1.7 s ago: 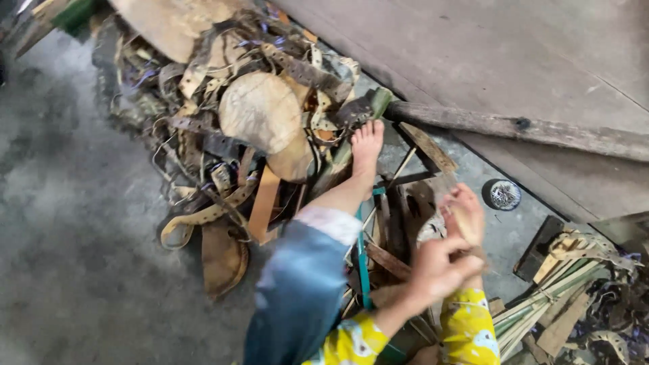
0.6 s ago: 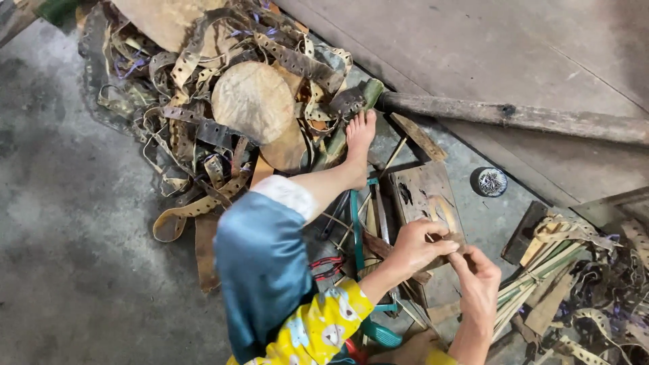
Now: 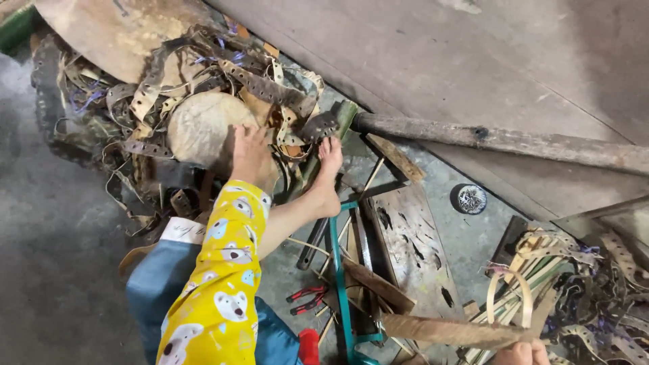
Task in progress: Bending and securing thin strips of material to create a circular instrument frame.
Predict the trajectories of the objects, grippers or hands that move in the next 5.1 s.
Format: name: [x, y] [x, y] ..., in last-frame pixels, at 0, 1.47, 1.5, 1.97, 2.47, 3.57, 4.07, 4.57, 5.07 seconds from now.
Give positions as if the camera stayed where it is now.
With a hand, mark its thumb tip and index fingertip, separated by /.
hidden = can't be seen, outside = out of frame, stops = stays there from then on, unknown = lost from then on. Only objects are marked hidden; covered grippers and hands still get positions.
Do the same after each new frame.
flat brown wooden slat: [456, 332] outside outside outside outside [562, 344] [565, 329] [506, 314] [543, 315]
bamboo strip ring: [509, 296] outside outside outside outside outside outside [592, 292] [591, 290]
worn wooden block: [414, 253] [414, 234] [417, 231] [505, 213] [532, 282] [535, 293] [506, 295] [455, 281] [455, 281]
round tan hide drum: [211, 130] [232, 108] stops
left hand: [264, 161]/[264, 131] [390, 188]/[377, 188] [394, 188]/[378, 187] [499, 251]/[463, 209] [502, 325]/[494, 267] [546, 305]/[564, 271] [548, 298]/[547, 275] [503, 280]/[529, 246] [523, 329]/[587, 298]
right hand: [522, 339]/[515, 336] outside outside outside outside outside outside [580, 301]/[567, 308] [592, 315]/[578, 315]

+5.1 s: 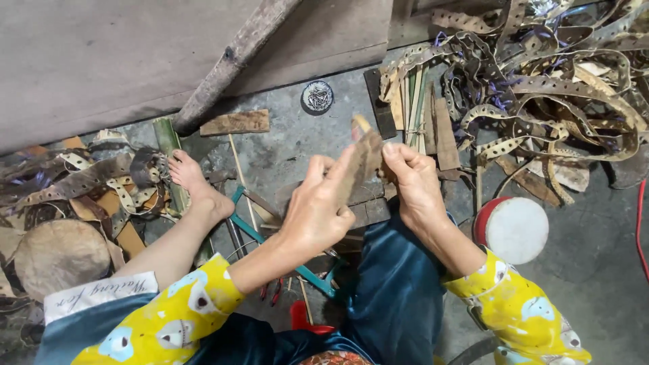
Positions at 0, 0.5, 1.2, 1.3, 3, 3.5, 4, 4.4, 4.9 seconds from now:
flat brown wooden slat: [350, 182] [321, 190] [325, 193] [324, 193] [360, 260] [353, 255] [332, 189] [314, 201] [319, 209]
bamboo strip ring: [365, 132] [365, 162] [360, 163] [361, 163] [383, 200] [380, 198] [371, 149] [382, 151] [389, 156]
small metal nail: hidden hidden hidden hidden hidden [319, 104] [353, 108] [413, 116] [387, 143]
left hand: [343, 208]/[353, 145] [333, 198]/[339, 160] [348, 201]/[346, 160] [349, 201]/[347, 160] [190, 206]/[163, 168] [191, 201]/[166, 165] [362, 196]/[367, 150] [367, 185]/[376, 146] [382, 182]/[381, 151]
right hand: [383, 147]/[377, 156] [375, 173]/[375, 167] [374, 180]/[377, 163] [374, 179]/[378, 162] [325, 112]/[323, 108] [324, 106]/[325, 103] [355, 65]/[350, 64] [409, 117]/[411, 111] [400, 144]/[399, 143]

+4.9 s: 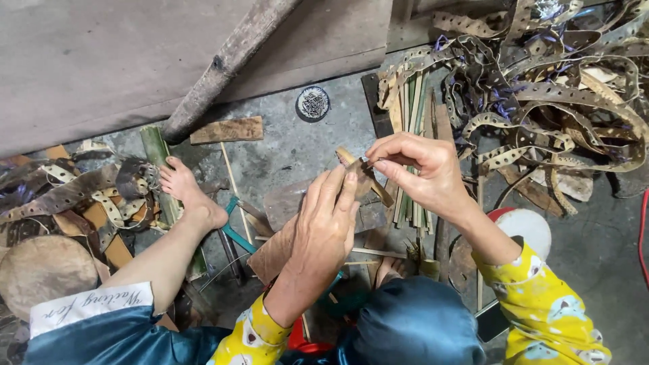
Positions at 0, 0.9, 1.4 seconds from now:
left hand: [360, 201]/[356, 171] [361, 197]/[360, 167] [367, 173]/[360, 165]

